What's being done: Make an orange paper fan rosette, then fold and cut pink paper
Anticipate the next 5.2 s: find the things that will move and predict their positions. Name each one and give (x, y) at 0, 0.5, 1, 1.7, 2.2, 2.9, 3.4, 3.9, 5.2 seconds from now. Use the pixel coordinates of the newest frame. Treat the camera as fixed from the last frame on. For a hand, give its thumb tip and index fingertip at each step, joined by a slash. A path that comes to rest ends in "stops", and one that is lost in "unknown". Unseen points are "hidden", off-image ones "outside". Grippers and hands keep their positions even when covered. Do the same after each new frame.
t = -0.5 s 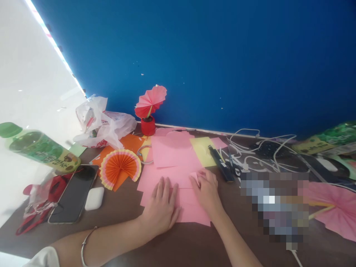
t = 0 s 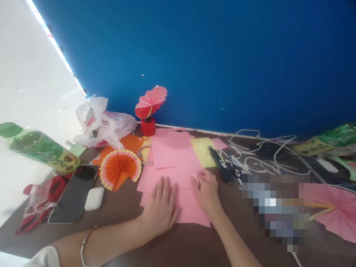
right hand: (192, 177)/(193, 179) (194, 177)/(192, 179) (194, 178)/(192, 179) (194, 177)/(192, 178) (195, 177)/(192, 178) (197, 176)/(196, 178) (197, 176)/(195, 178) (197, 177)/(194, 181) (180, 196)/(175, 184)

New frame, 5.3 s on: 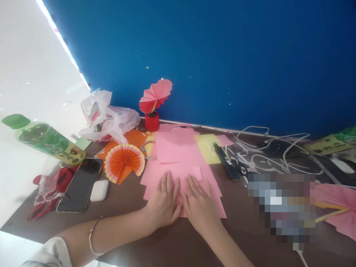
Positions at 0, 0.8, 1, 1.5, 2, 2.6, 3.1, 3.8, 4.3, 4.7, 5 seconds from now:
left hand: (181, 203)/(179, 179) (182, 204)/(180, 178) (179, 197)/(179, 177) (174, 183)/(178, 181) (170, 183)/(172, 182) (167, 181)/(175, 179) (167, 183)/(174, 180) (166, 185)/(173, 182) (167, 179)/(167, 180) (164, 171)/(165, 174) (165, 170)/(165, 172)
right hand: (185, 191)/(183, 180) (190, 182)/(189, 177) (192, 185)/(183, 181) (188, 187)/(182, 184) (193, 187)/(184, 186) (205, 185)/(191, 180) (205, 185)/(191, 182) (202, 185)/(192, 177) (193, 183)/(191, 184) (196, 174)/(197, 177) (195, 173)/(195, 173)

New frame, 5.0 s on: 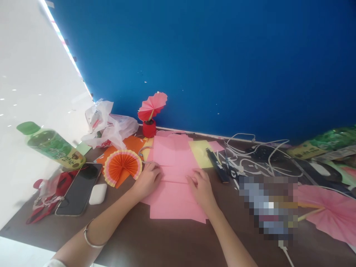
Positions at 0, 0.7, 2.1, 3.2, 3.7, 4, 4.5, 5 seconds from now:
left hand: (161, 173)/(161, 176) (160, 173)/(162, 175) (164, 184)/(171, 176) (162, 185)/(169, 176) (170, 189)/(171, 175) (175, 194)/(172, 175) stops
right hand: (188, 176)/(189, 177) (188, 175)/(189, 172) (188, 174)/(189, 172) (191, 176)/(196, 184) (191, 176)/(197, 185) (192, 175)/(197, 173) (172, 193)/(173, 179) (187, 190)/(190, 182)

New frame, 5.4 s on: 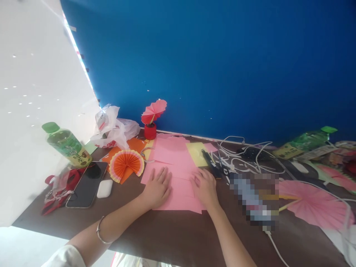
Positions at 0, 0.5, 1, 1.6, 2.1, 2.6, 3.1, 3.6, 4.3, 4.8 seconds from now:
pink paper sheet with pleated edge: (177, 174) (175, 171) (175, 172) (174, 172) (173, 178) stops
left hand: (170, 186)/(172, 173) (164, 169)/(158, 159) (164, 167)/(163, 167) (168, 173)/(168, 167) (172, 180)/(174, 177) (173, 178)/(176, 177) (172, 175)/(175, 177) (162, 163)/(168, 168) (171, 174)/(170, 177) (170, 173)/(170, 173)
right hand: (192, 177)/(192, 173) (186, 177)/(189, 179) (186, 176)/(186, 176) (185, 176)/(184, 175) (180, 180)/(178, 178) (180, 180)/(179, 180) (179, 179)/(178, 182) (182, 179)/(182, 185) (179, 181)/(179, 186) (176, 180)/(176, 183)

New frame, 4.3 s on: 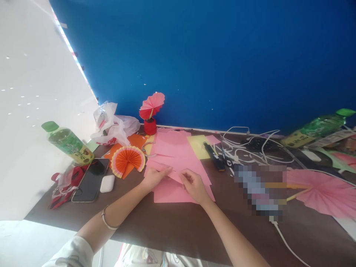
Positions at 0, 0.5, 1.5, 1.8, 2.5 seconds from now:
pink paper sheet with pleated edge: (172, 174) (173, 173) (175, 165) stops
left hand: (171, 167)/(171, 171) (170, 166)/(171, 167) (172, 168)/(167, 169) (177, 173)/(175, 175) (175, 174)/(174, 178)
right hand: (179, 174)/(180, 179) (176, 173)/(177, 176) (186, 167)/(185, 166) (180, 171)/(181, 179) (194, 165)/(193, 173)

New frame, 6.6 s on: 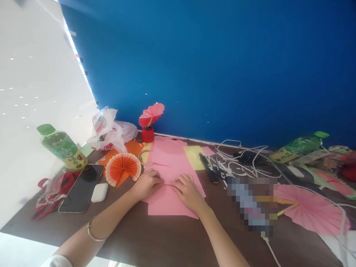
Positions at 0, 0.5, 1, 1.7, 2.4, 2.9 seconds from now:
left hand: (162, 184)/(164, 184) (162, 183)/(163, 183) (161, 183)/(163, 184) (160, 181)/(159, 183) (158, 176)/(153, 179) (157, 173)/(153, 177)

